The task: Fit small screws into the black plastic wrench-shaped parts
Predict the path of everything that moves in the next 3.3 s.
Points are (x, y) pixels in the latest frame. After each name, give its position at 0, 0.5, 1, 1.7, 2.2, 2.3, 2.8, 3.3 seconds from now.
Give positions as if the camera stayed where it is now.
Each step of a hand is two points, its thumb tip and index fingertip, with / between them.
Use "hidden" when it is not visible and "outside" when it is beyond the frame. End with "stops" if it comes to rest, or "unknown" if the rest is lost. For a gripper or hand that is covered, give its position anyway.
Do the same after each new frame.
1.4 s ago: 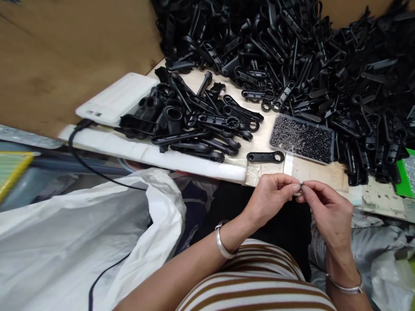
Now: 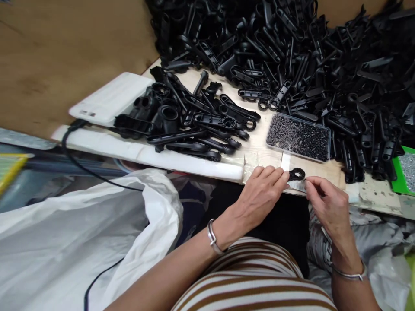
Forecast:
black plastic wrench-shaped part: (289, 175) (290, 177) (290, 178) (288, 178) (288, 178) (288, 178) (290, 178) (301, 178)
small screw: (305, 181) (299, 176) (298, 177) (298, 175) (299, 175) (299, 175) hidden hidden
left hand: (287, 186)/(288, 178) (288, 185)/(288, 188) (288, 184)/(289, 188) (286, 187)/(292, 186) (286, 188)/(293, 185) (287, 187)/(293, 185) (285, 181)/(291, 180) (294, 188)/(302, 182)
right hand: (309, 183)/(305, 183) (303, 181)/(298, 181) (300, 181)/(296, 186) (300, 178)/(300, 190) (300, 178)/(302, 190) (300, 178)/(302, 189) (300, 183)/(296, 185) (305, 181)/(311, 170)

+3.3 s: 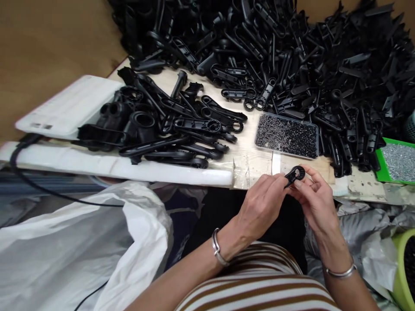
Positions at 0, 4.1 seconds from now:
left hand: (285, 188)/(292, 182) (208, 88)/(213, 83)
right hand: (295, 180)/(300, 168) (313, 165)/(315, 144)

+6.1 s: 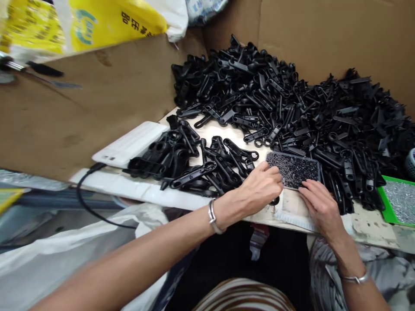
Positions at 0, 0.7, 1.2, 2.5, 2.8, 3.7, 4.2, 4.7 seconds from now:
black plastic wrench-shaped part: hidden (269, 191) (270, 191) (290, 204) stops
left hand: (277, 187)/(271, 194) (268, 172)/(268, 180) (261, 189)/(264, 195) (282, 207)/(283, 202) (283, 206)/(282, 203) (272, 180)/(272, 188) (277, 163)/(278, 172) unknown
right hand: (305, 196)/(297, 190) (298, 184)/(290, 182) (312, 194)/(306, 189) (300, 211)/(294, 198) (300, 211)/(293, 197) (300, 176)/(297, 179) (302, 171)/(297, 173) (302, 177)/(300, 176)

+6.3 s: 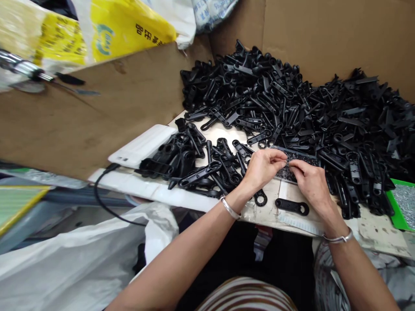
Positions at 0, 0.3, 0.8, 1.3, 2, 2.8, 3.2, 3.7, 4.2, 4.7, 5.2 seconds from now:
small screw: (289, 164) (299, 169) (305, 187) (298, 188) (307, 205) (306, 211) (306, 215) (306, 218) (299, 237) (312, 218) (305, 212)
left hand: (286, 163)/(287, 160) (291, 170)/(289, 163) (303, 186)/(301, 178) (296, 189)/(301, 186) (308, 207)/(304, 203) (314, 218)/(304, 212) (307, 221)/(304, 216) (305, 220)/(305, 220) (295, 239)/(301, 246) (286, 213)/(285, 215) (285, 224)/(284, 225)
right hand: (292, 168)/(286, 166) (299, 168)/(298, 168) (309, 187)/(306, 186) (300, 191)/(298, 191) (311, 209)/(311, 203) (307, 218)/(310, 213) (306, 219)/(307, 216) (308, 218)/(307, 216) (303, 238)/(301, 244) (314, 220)/(312, 222) (309, 215)/(306, 218)

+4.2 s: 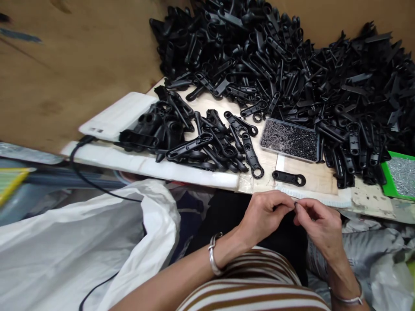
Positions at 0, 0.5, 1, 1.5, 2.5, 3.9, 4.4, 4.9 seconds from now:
black plastic wrench-shaped part: (289, 178) (290, 179) (288, 183) (284, 178) hidden (275, 169) (279, 170) (287, 180)
small screw: (295, 204) (308, 188) (301, 183) (314, 181) (309, 182) (301, 190) (303, 186) (302, 184)
left hand: (291, 206)/(297, 212) (282, 184)/(282, 186) (282, 194)/(281, 195) (277, 187)/(277, 189) (294, 179)/(290, 185) (297, 191)/(301, 199) (271, 173)/(276, 173) (279, 182)/(282, 186)
right hand: (298, 205)/(297, 210) (310, 189)/(308, 192) (305, 185)/(302, 188) (314, 182)/(313, 186) (312, 184)/(309, 186) (303, 193)/(300, 195) (306, 188)/(304, 190) (306, 185)/(302, 189)

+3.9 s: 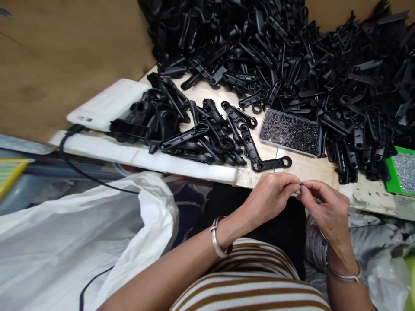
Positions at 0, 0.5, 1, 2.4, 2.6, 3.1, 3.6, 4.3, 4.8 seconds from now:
black plastic wrench-shaped part: (275, 163) (279, 164) (287, 175) (291, 177) (291, 177) (291, 177) (293, 177) (291, 177) (295, 181)
small screw: (302, 185) (303, 181) (303, 179) (300, 177) (299, 176) (300, 176) hidden hidden hidden
left hand: (297, 186)/(301, 194) (271, 167)/(275, 167) (278, 176)/(281, 180) (284, 179)/(291, 176) (286, 179)/(290, 177) (287, 180)/(290, 180) (285, 179)/(289, 182) (285, 182)/(288, 180) (293, 192)/(295, 188)
right hand: (304, 188)/(300, 190) (306, 183)/(304, 186) (307, 180)/(302, 184) (305, 181)/(301, 183) (302, 181)/(299, 186) (301, 178)/(301, 190) (303, 180)/(304, 191) (307, 176)/(310, 174) (300, 183)/(304, 174)

